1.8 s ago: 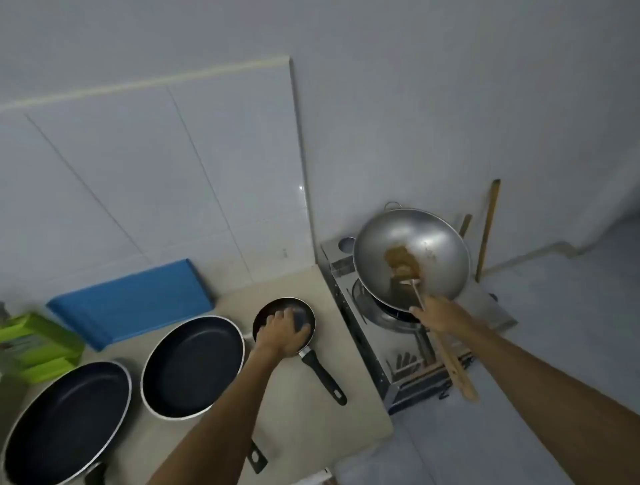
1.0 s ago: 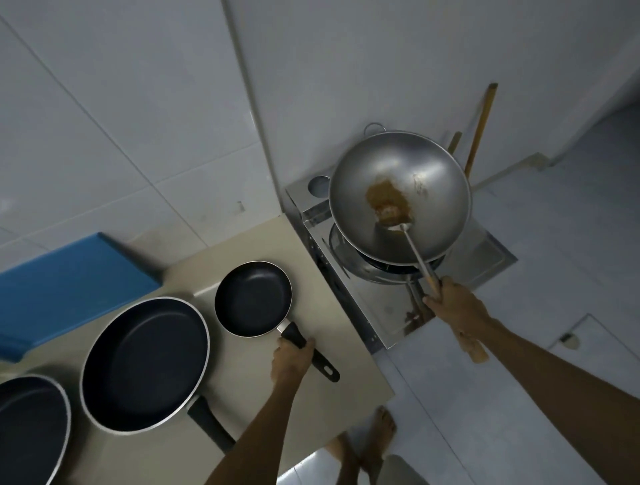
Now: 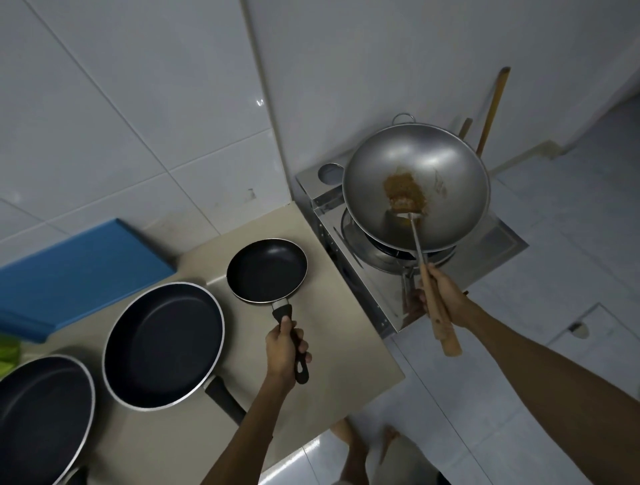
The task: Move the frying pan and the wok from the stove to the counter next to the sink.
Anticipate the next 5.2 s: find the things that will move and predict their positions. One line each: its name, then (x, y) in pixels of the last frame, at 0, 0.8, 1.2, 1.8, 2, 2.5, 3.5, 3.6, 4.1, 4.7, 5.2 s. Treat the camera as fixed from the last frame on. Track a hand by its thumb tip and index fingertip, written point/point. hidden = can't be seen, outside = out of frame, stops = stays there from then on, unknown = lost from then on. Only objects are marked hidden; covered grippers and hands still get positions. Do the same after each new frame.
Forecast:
small black frying pan: (267, 271) (253, 276) (182, 369) outside hidden hidden hidden hidden hidden hidden hidden
steel wok with spatula: (416, 188) (422, 212) (410, 250) outside outside hidden hidden hidden hidden hidden hidden
left hand: (288, 319)/(299, 327) (271, 338)/(284, 350) (223, 422)/(240, 428) outside outside unknown
right hand: (429, 265)/(420, 284) (413, 295)/(422, 306) (419, 356)/(432, 380) outside outside outside unknown

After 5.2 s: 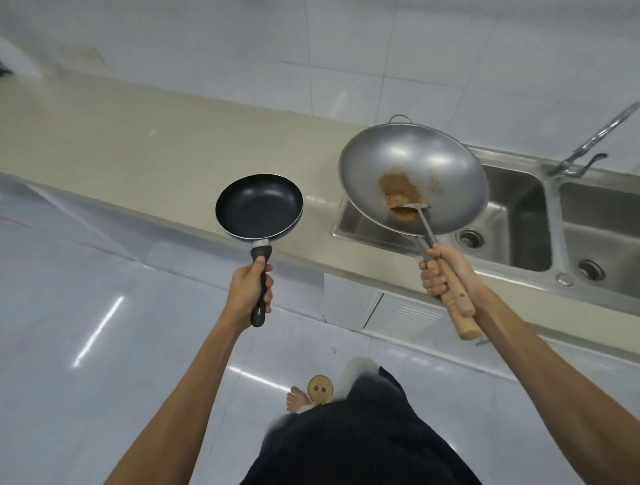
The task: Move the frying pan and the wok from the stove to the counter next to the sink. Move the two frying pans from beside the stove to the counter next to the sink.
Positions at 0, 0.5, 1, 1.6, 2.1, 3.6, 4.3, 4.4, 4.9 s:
small black frying pan: (259, 207) (269, 162) (273, 146) (290, 144) (294, 145) (293, 150) (293, 150) (293, 150) hidden
steel wok with spatula: (413, 179) (401, 165) (396, 159) (399, 159) stops
left hand: (263, 261)/(272, 273) (260, 201)/(266, 215) (264, 181)/(268, 194) (278, 181)/(279, 193) (282, 182)/(285, 193) (266, 193)/(257, 196) (430, 253)/(426, 226) (474, 270)/(467, 241) outside
right hand: (423, 257)/(427, 266) (385, 226)/(387, 235) (379, 216)/(377, 222) (379, 218)/(378, 224) (377, 223)/(374, 229) (381, 222)/(405, 234) (534, 331)/(558, 330) (579, 357)/(606, 357) outside

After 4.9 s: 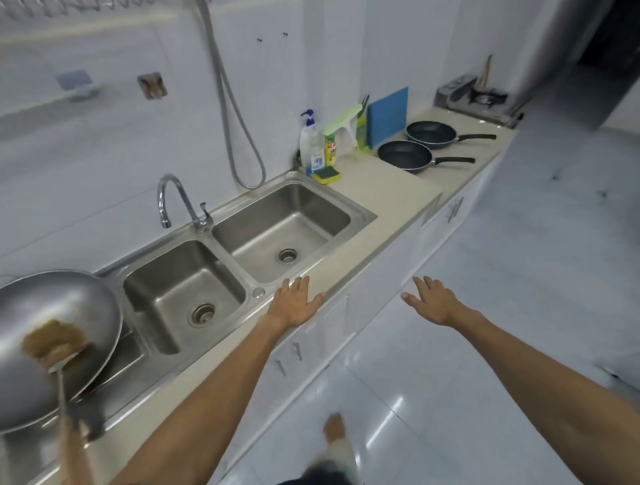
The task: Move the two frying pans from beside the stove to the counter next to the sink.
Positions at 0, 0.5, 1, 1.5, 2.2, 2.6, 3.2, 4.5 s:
large black frying pan: (404, 155) (404, 155) (404, 155) (404, 155) (404, 155) (404, 155) (405, 155) (430, 138)
medium black frying pan: (431, 133) (431, 133) (431, 133) (431, 133) (431, 133) (431, 133) (432, 132) (448, 117)
left hand: (322, 294)/(304, 278) (409, 215)/(391, 206) (470, 179)/(451, 173) (509, 153)/(485, 151) (488, 145)/(466, 148) (473, 147)/(452, 155) (458, 154)/(455, 156) (476, 130)/(479, 132)
right hand: (405, 294)/(417, 278) (461, 229)/(469, 221) (521, 182)/(529, 178) (550, 150)/(553, 146) (509, 132)/(508, 129) (491, 131)/(490, 127) (477, 139)/(476, 142) (483, 120)/(485, 123)

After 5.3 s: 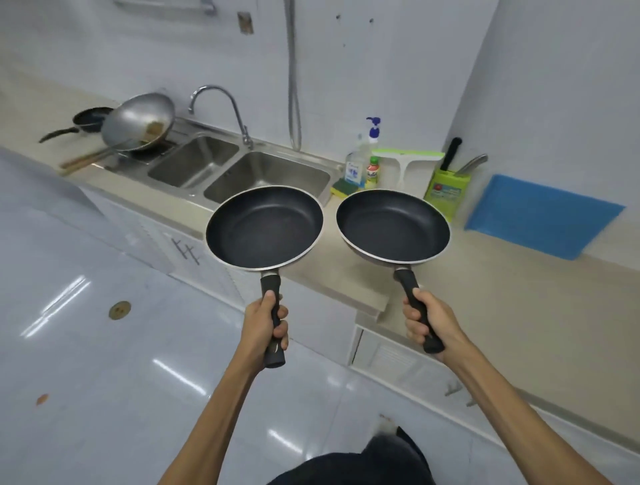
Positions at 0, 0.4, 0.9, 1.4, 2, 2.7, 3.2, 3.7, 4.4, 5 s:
large black frying pan: (264, 228) (171, 223) (67, 200) outside outside outside outside outside outside outside
medium black frying pan: (393, 227) (291, 199) (193, 164) (77, 150) (1, 129) outside outside outside (0, 72) (4, 68)
left hand: (274, 292)/(284, 300) (183, 277)/(197, 284) (88, 242)/(105, 245) outside outside outside outside outside outside outside
right hand: (413, 293)/(405, 302) (312, 251)/(305, 262) (215, 200)/(211, 209) (98, 179)/(94, 188) (21, 160)/(15, 168) outside outside outside (6, 102)/outside (13, 101)/(7, 107)

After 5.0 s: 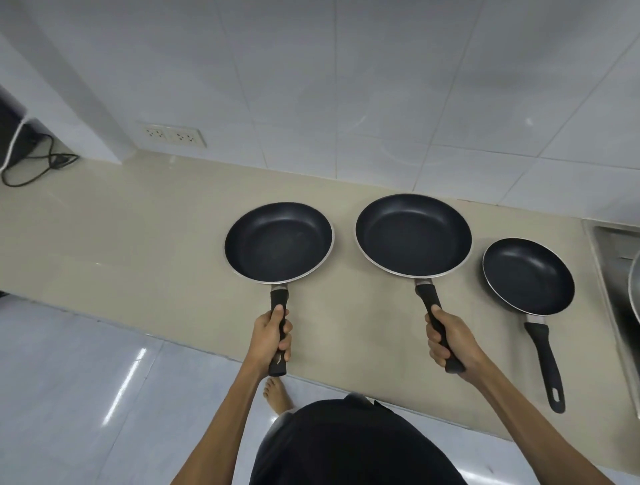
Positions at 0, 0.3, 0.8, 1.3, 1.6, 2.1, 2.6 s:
large black frying pan: (279, 242) (280, 235) (300, 237) (299, 243) (300, 244) (303, 254) (294, 284)
medium black frying pan: (413, 235) (407, 232) (418, 247) (414, 250) (416, 253) (422, 262) (423, 292)
left hand: (281, 308)/(290, 318) (281, 304)/(290, 314) (293, 309)/(301, 320) (296, 315)/(302, 328) (296, 314)/(301, 328) (295, 341)/(299, 359) (287, 428)/(298, 432)
right hand: (432, 307)/(428, 327) (426, 308)/(422, 328) (431, 332)/(422, 351) (428, 337)/(419, 356) (427, 337)/(419, 355) (434, 342)/(421, 362) (458, 437)/(442, 442)

